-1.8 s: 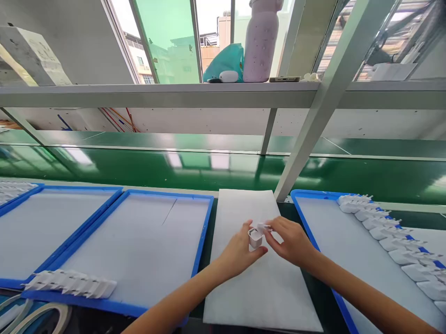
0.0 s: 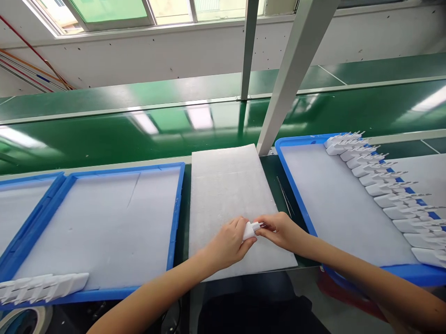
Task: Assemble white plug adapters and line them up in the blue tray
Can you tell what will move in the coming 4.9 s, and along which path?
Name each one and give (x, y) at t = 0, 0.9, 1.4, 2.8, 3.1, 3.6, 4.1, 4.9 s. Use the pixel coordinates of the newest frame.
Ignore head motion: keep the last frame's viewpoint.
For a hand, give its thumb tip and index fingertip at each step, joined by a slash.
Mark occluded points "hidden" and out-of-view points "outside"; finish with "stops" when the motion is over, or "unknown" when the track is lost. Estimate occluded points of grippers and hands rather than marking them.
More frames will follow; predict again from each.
left hand: (254, 238)/(251, 234) (258, 246)/(251, 238) (256, 236)/(255, 228) (261, 257)/(245, 239) (261, 256)/(245, 240) (260, 256)/(245, 240) (261, 238)/(264, 229) (257, 241)/(258, 223)
right hand: (257, 230)/(255, 235) (259, 237)/(264, 242) (255, 228)/(258, 221) (253, 250)/(264, 241) (252, 251)/(268, 242) (253, 251)/(269, 243) (259, 240)/(253, 226) (266, 231)/(259, 227)

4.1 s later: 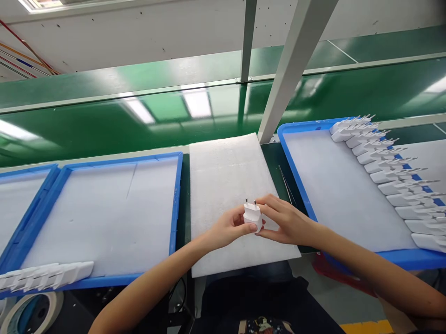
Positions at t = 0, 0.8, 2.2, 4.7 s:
white plug adapter: (252, 215) (250, 218) (251, 222) (94, 274)
left hand: (261, 228)/(264, 219) (257, 230)/(257, 213) (256, 229)/(250, 226) (244, 217)/(246, 210)
right hand: (259, 230)/(253, 216) (265, 220)/(259, 216) (258, 222)/(255, 225) (234, 221)/(222, 217)

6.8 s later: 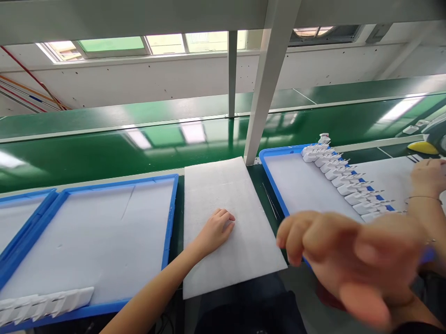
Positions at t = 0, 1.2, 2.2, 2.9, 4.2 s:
left hand: (233, 223)/(236, 224) (237, 227)/(234, 232) (239, 233)/(236, 238) (237, 227)/(228, 242) (237, 227)/(230, 245)
right hand: (323, 260)/(305, 239) (240, 229)/(229, 233) (242, 233)/(237, 238) (239, 238)/(244, 246) (237, 240)/(240, 249)

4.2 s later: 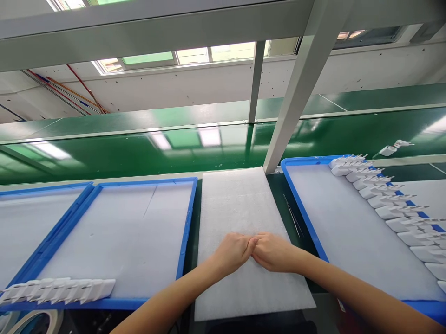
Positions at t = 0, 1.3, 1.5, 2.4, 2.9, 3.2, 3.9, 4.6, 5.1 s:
left hand: (256, 238)/(247, 256) (232, 219)/(236, 217) (238, 225)/(241, 224) unknown
right hand: (254, 252)/(258, 262) (229, 171)/(226, 169) unknown

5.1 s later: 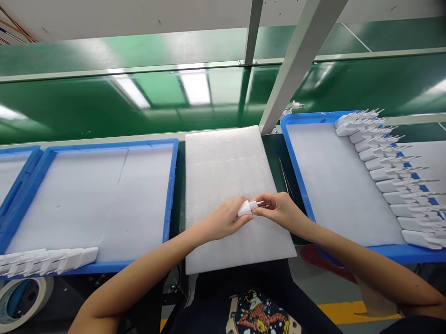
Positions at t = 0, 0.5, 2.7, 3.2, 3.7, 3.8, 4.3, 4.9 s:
white plug adapter: (247, 209) (242, 204) (113, 260) (101, 259) stops
white plug adapter: (291, 109) (291, 109) (291, 109) (291, 109) (186, 135) (189, 136) (248, 205) (244, 196)
left hand: (252, 217)/(250, 209) (252, 221)/(240, 203) unknown
right hand: (253, 211)/(251, 208) (256, 213)/(254, 205) (108, 278)/(102, 261) (122, 201)/(117, 194) (183, 133)/(185, 132) (189, 142)/(190, 139) (243, 215)/(242, 208) (258, 194)/(254, 191)

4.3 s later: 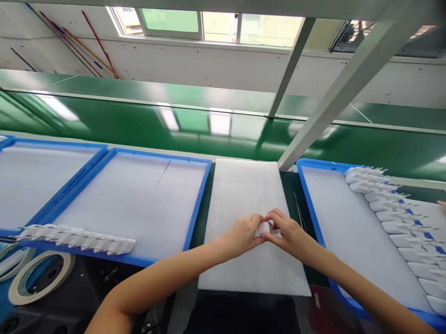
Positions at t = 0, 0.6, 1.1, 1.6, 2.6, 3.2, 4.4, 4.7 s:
white plug adapter: (266, 228) (269, 215) (270, 222) (269, 225) (272, 228) (267, 225) (269, 220) (271, 219)
left hand: (269, 239)/(265, 227) (267, 227)/(269, 217) (270, 234)/(274, 223) (272, 238)/(275, 228) (272, 238)/(272, 232) (271, 233)/(267, 229) (269, 235)/(265, 221) (271, 233)/(266, 220)
right hand: (264, 233)/(264, 226) (281, 215)/(277, 211) (281, 223)/(275, 221) (281, 224)/(277, 224) (279, 228)/(276, 227) (272, 228)/(269, 226) (268, 235)/(271, 223) (271, 230)/(271, 222)

